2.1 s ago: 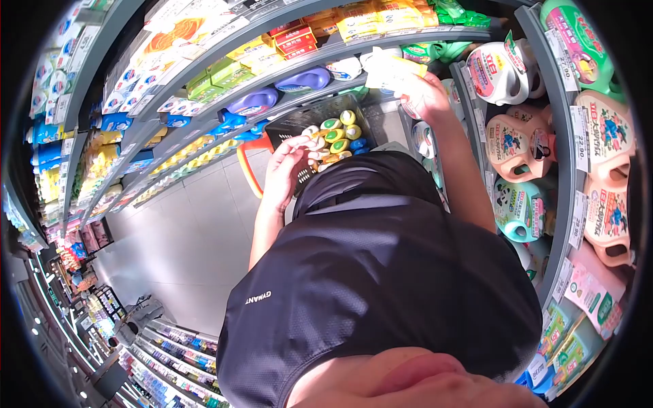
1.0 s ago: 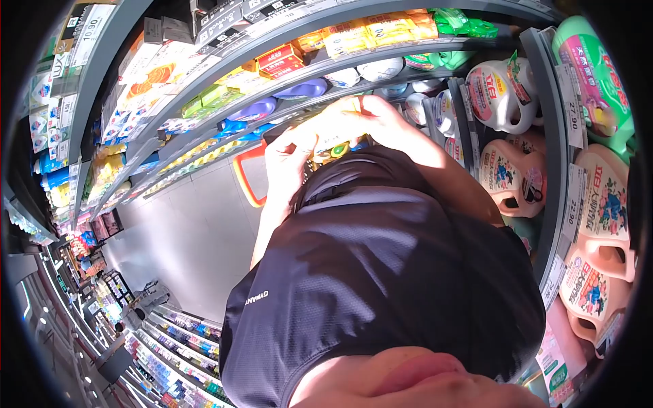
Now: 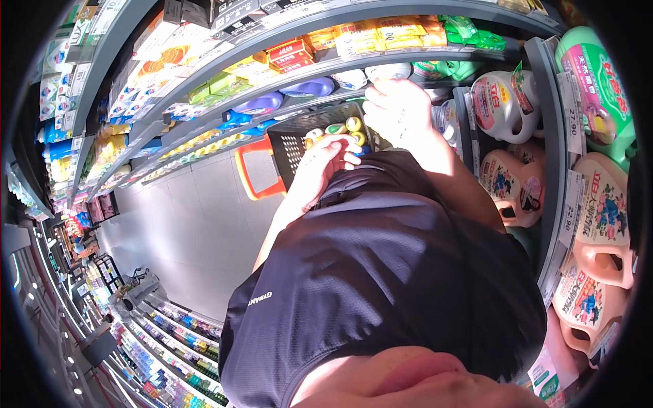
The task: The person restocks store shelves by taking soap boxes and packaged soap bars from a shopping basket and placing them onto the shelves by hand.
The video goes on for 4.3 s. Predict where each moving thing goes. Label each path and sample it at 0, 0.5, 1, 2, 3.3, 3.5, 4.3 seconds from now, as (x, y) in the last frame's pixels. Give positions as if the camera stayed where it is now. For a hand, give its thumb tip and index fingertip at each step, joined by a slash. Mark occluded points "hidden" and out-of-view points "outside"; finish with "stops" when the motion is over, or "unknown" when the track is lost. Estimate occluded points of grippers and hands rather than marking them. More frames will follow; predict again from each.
yellow sulfur soap packet: (388, 107) (394, 107) (393, 92) (396, 105) (409, 98) (409, 98) (367, 119)
left hand: (336, 143)/(352, 140) (345, 149)/(359, 142) (349, 150)/(362, 145) (349, 151)/(363, 144) (353, 152)/(366, 146) (353, 153)/(366, 147) (347, 127)/(354, 115)
right hand: (394, 80)/(394, 94) (403, 82)/(406, 101) (395, 85)/(376, 76) (402, 90)/(378, 88) (423, 68)/(405, 84) (421, 68)/(397, 85) (366, 104)/(355, 108)

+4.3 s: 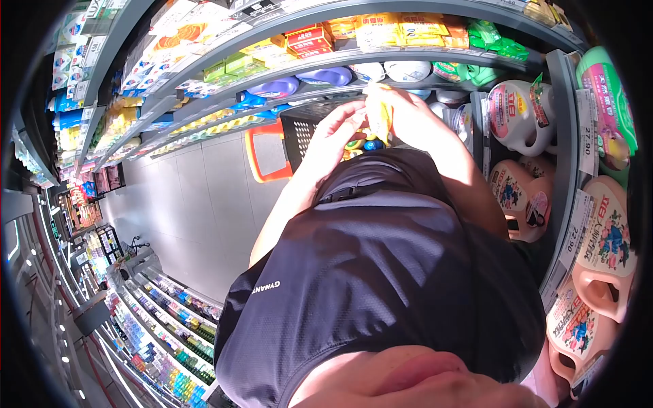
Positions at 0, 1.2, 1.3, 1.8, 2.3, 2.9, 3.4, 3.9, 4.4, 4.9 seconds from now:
yellow sulfur soap packet: (380, 111) (338, 109) (340, 107) (386, 104) (400, 87) (398, 81) (409, 66) (421, 33) (415, 31) (407, 35)
left hand: (358, 117)/(366, 106) (332, 119)/(335, 111) (332, 119)/(334, 110) (343, 117)/(356, 104) (321, 118)/(338, 113) (334, 121)/(347, 118) (350, 115)/(362, 111) (394, 77)/(404, 77) (336, 132)/(344, 132) (321, 165)/(329, 163)
right hand: (379, 96)/(368, 99) (387, 103)/(378, 99) (376, 116)/(370, 111) (372, 112)/(362, 99) (393, 94)/(377, 86) (397, 83)/(380, 78) (412, 67)/(408, 67) (424, 20)/(422, 22) (419, 25)/(417, 23) (393, 50)/(406, 23)

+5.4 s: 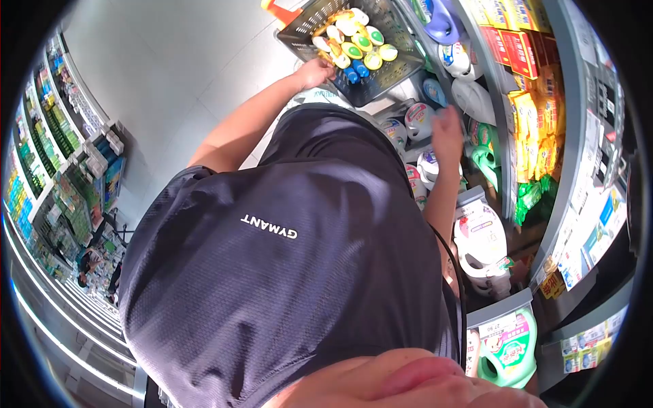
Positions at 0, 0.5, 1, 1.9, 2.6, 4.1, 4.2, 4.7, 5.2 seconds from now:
left hand: (333, 71)/(333, 73) (319, 58)/(319, 57) (324, 37)/(323, 32) (322, 44)/(318, 43) (318, 39)/(316, 37) (321, 41)/(320, 39) (323, 40)/(322, 40) stops
right hand: (434, 116)/(450, 108) (386, 106)/(384, 109) (350, 76)/(346, 80) (346, 75)/(339, 74) (343, 73)/(338, 74) stops

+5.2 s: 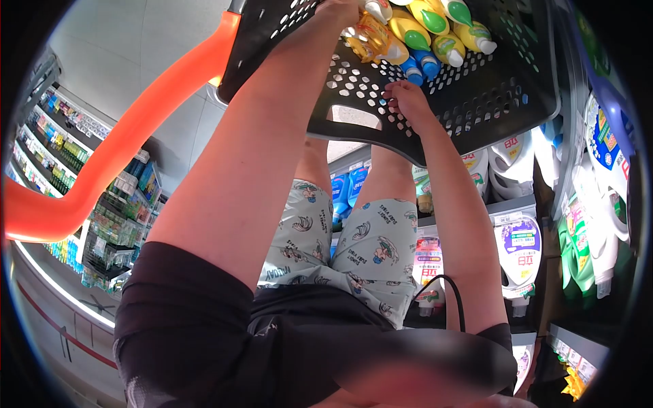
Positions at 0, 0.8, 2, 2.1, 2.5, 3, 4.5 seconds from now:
yellow sulfur soap packet: hidden hidden hidden (349, 12) (438, 159) hidden hidden
left hand: (352, 13)/(349, 7) (347, 7)/(345, 7) (344, 6)/(343, 7) (352, 5)/(347, 3) (448, 180)/(438, 151) outside unknown
right hand: (392, 86)/(385, 89) (397, 92)/(389, 92) (403, 102)/(395, 103) (407, 106)/(398, 107) (480, 221)/(443, 184) unknown

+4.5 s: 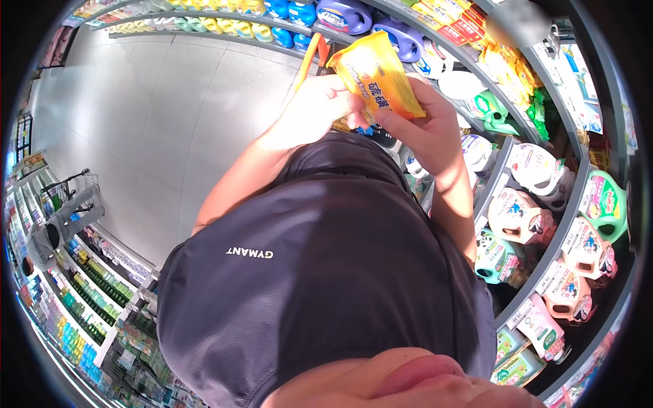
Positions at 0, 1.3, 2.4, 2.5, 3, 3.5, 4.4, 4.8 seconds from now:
yellow sulfur soap packet: (375, 78) (384, 96) (382, 105) (380, 106) (371, 117) (372, 117) (380, 128) (378, 123)
left hand: (359, 100)/(365, 108) (360, 117)/(362, 104) (363, 126)/(365, 124) (364, 128)/(367, 119) (363, 114)/(370, 106) (354, 105)/(366, 102) (367, 97)/(376, 110) (366, 97)/(372, 110)
right hand: (380, 116)/(377, 88) (392, 115)/(384, 93) (375, 130)/(370, 116) (375, 131)/(370, 118) (385, 106)/(368, 111) (403, 107)/(371, 111) (406, 99)/(391, 109) (402, 94)/(386, 106)

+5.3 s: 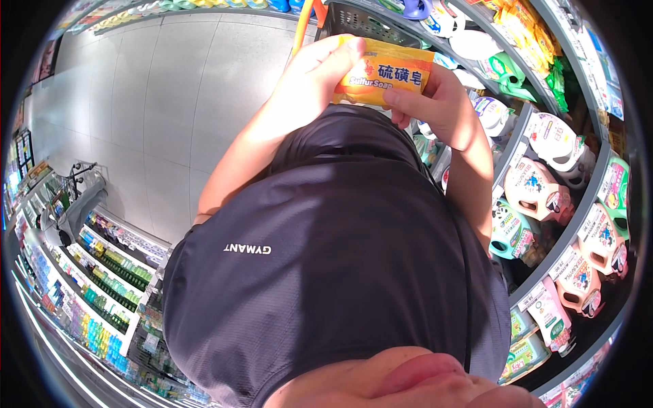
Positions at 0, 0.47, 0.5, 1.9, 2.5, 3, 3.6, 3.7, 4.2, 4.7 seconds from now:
yellow sulfur soap packet: (383, 74) (418, 67) (422, 67) (521, 70) (520, 45) (512, 15) (517, 14) (511, 10) (502, 5) hidden
left hand: (359, 47)/(376, 54) (413, 90)/(417, 73) (417, 91)/(421, 74) (527, 65)/(524, 59) (532, 55)/(517, 32) (500, 53)/(490, 40) (485, 56)/(474, 44) (484, 58)/(474, 47) (479, 62)/(470, 54) (455, 73)/(446, 70)
right hand: (387, 92)/(382, 82) (425, 90)/(418, 81) (427, 91)/(421, 81) (525, 80)/(517, 67) (526, 51)/(521, 44) (516, 21)/(518, 15) (523, 17)/(517, 11) (518, 10)/(511, 6) (503, 7)/(501, 4) (469, 97)/(464, 103)

